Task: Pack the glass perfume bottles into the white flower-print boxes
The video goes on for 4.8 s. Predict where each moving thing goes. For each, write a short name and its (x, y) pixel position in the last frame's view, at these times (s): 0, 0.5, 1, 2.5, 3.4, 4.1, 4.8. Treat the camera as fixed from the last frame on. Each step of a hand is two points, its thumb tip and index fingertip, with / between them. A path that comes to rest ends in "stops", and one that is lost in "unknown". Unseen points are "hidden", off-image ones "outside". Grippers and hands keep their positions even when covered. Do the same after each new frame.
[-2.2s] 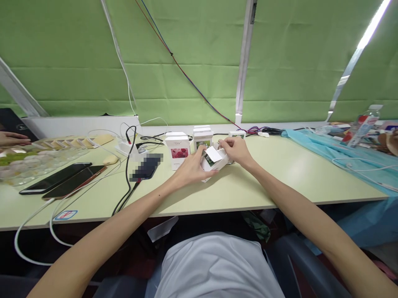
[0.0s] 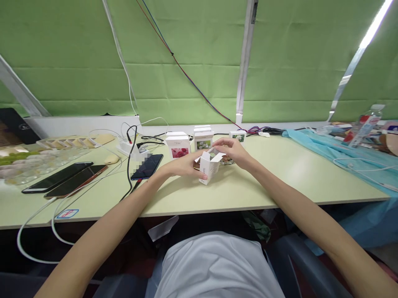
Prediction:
left hand: (208, 179)/(216, 155) (210, 160)/(211, 148) (208, 149)/(204, 157) (209, 154)/(205, 151) (209, 155)/(207, 149) (209, 155)/(206, 141) (208, 154)/(206, 139)

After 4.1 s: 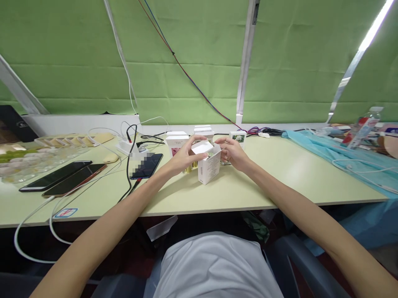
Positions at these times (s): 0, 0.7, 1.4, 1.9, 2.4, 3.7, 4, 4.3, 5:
left hand: (209, 155)/(206, 141) (209, 154)/(206, 139) (209, 154)/(212, 147) (209, 154)/(212, 148) (209, 152)/(211, 148) (208, 146)/(211, 147) stops
right hand: (217, 147)/(217, 143) (215, 150)/(216, 145) (214, 146)/(217, 145) (216, 138)/(219, 146) (217, 138)/(216, 145) (212, 144)/(214, 146) (212, 145)/(214, 146) stops

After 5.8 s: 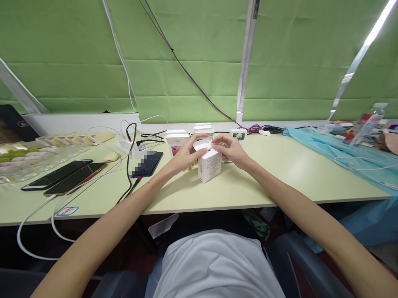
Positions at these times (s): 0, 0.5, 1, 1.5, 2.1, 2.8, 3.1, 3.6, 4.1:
left hand: (208, 149)/(209, 138) (209, 150)/(209, 139) (209, 151)/(210, 139) (210, 151)/(210, 141) (210, 151)/(212, 141) (211, 151)/(214, 143) stops

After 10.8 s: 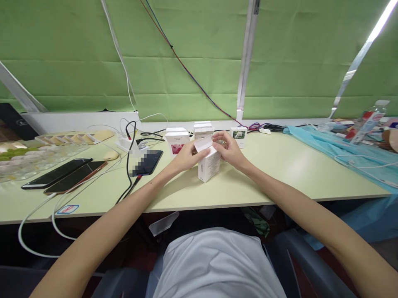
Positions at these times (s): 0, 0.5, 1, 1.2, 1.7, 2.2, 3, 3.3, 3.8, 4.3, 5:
right hand: (212, 144)/(214, 139) (213, 142)/(212, 141) (220, 134)/(214, 141) (218, 136)/(213, 144) (216, 138)/(214, 147) (216, 137)/(218, 149) stops

